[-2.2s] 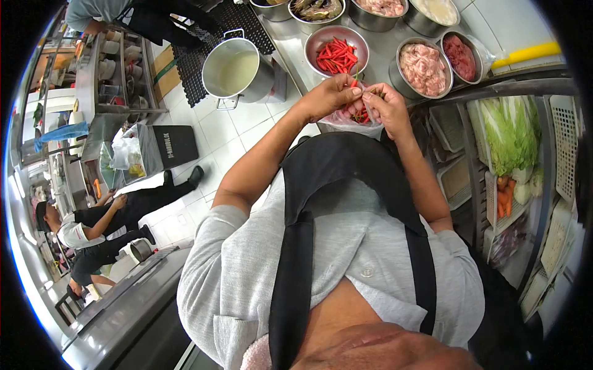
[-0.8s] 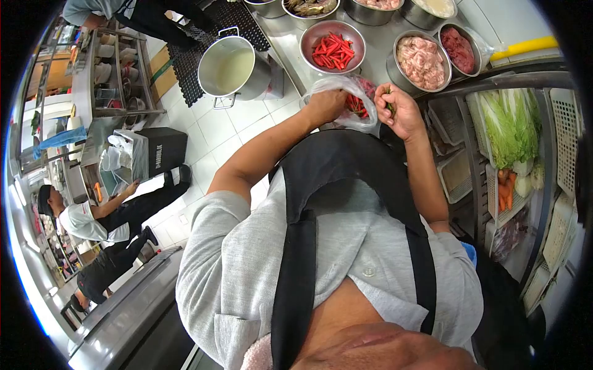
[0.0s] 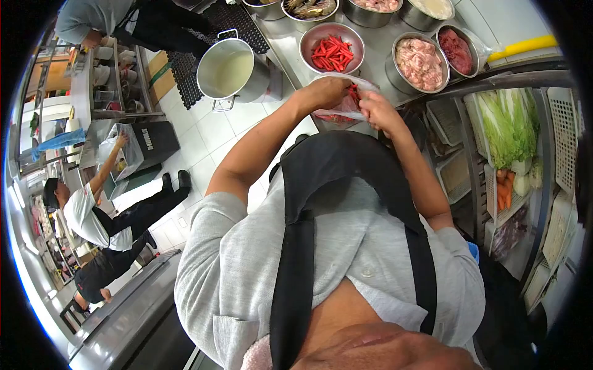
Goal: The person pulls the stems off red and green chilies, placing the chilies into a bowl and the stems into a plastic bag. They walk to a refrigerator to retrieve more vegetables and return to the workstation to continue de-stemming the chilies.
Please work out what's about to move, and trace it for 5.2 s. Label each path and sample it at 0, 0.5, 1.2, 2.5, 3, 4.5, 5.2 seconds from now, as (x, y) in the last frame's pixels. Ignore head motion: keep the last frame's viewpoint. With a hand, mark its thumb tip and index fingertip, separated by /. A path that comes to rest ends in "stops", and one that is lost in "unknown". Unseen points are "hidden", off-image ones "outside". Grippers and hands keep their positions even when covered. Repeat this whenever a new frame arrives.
bunch of green chili stems: (383, 111) (376, 110) hidden hidden hidden hidden (394, 103)
red chili: hidden (332, 69) (348, 54) hidden hidden hidden hidden
left hand: (350, 94)/(350, 90) (348, 73)/(350, 71) (360, 59)/(362, 52) (342, 99)/(344, 96) (353, 99)/(355, 94) (355, 87)/(353, 81) (347, 88)/(349, 86)
right hand: (359, 104)/(354, 99) (369, 86)/(358, 87) (392, 61)/(387, 64) (371, 97)/(372, 100) (362, 90)/(361, 92) (366, 83)/(364, 85) (395, 83)/(390, 91)

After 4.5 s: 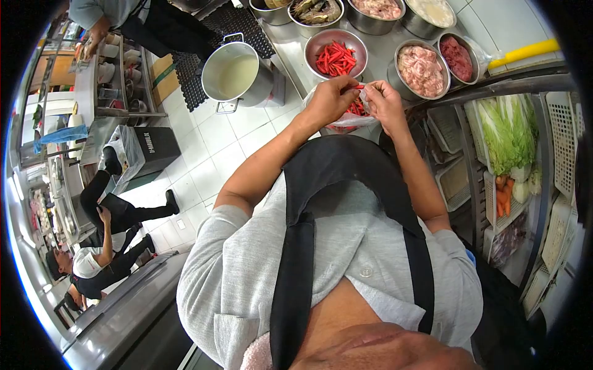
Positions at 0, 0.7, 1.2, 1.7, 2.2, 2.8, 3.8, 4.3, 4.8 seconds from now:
bunch of green chili stems: hidden (395, 107) hidden hidden hidden hidden (380, 117) hidden hidden
left hand: (357, 91)/(356, 85) (350, 93)/(351, 90) (351, 98)/(349, 90) (334, 91)/(334, 85) (355, 110)/(352, 106) (350, 105)/(351, 101) (355, 105)/(355, 99) (358, 89)/(361, 80) (349, 76)/(352, 75)
right hand: (369, 88)/(366, 89) (397, 88)/(392, 95) (351, 118)/(345, 123) (372, 91)/(373, 93) (363, 136)/(364, 138) (369, 106)/(369, 109) (371, 95)/(367, 97) (380, 72)/(377, 77) (405, 100)/(406, 120)

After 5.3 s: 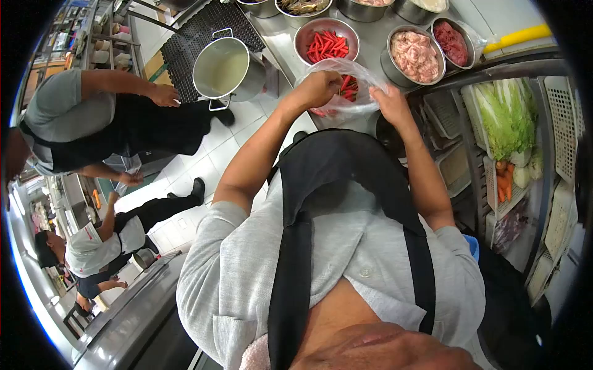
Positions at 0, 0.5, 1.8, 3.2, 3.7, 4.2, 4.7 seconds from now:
bunch of green chili stems: hidden hidden hidden (383, 103) (389, 96) (395, 89) (384, 113)
left hand: (338, 87)/(342, 84) (349, 93)/(347, 81) (346, 81)/(353, 78) (331, 86)/(331, 82) (353, 99)/(357, 87) (339, 43)/(340, 31) (342, 105)/(341, 102)
right hand: (371, 88)/(371, 87) (394, 82)/(399, 89) (361, 83)/(360, 91) (381, 88)/(373, 90) (361, 85)/(361, 89) (400, 76)/(393, 80) (380, 100)/(374, 97)

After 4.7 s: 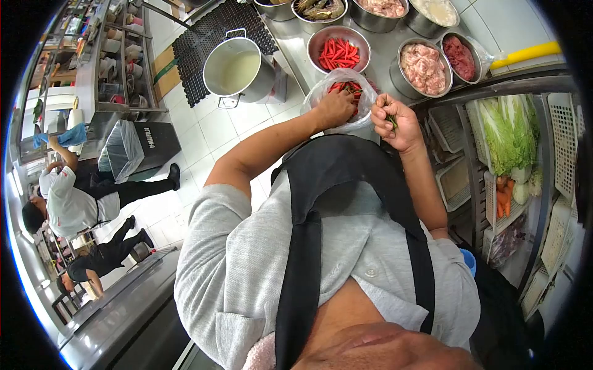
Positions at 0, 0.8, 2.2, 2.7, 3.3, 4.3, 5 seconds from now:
bunch of green chili stems: (391, 121) hidden hidden hidden hidden (418, 132) (223, 137)
left hand: (350, 112)/(349, 109) (348, 121)/(347, 116) (349, 80)/(354, 81) (356, 83)/(353, 76) (367, 81)/(372, 74) (344, 49)/(353, 35) (207, 162)/(210, 161)
right hand: (388, 108)/(383, 105) (357, 122)/(360, 124) (367, 74)/(366, 81) (366, 74)/(364, 75) (398, 81)/(394, 82) (423, 120)/(418, 120) (212, 126)/(214, 135)

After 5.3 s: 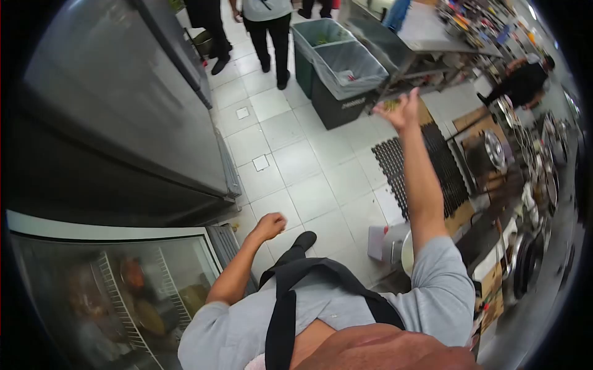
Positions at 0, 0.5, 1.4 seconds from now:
left hand: (284, 223)/(284, 224) (302, 210)/(299, 211) outside
right hand: (417, 88)/(399, 96) (355, 252)/(359, 251) (400, 367)/outside

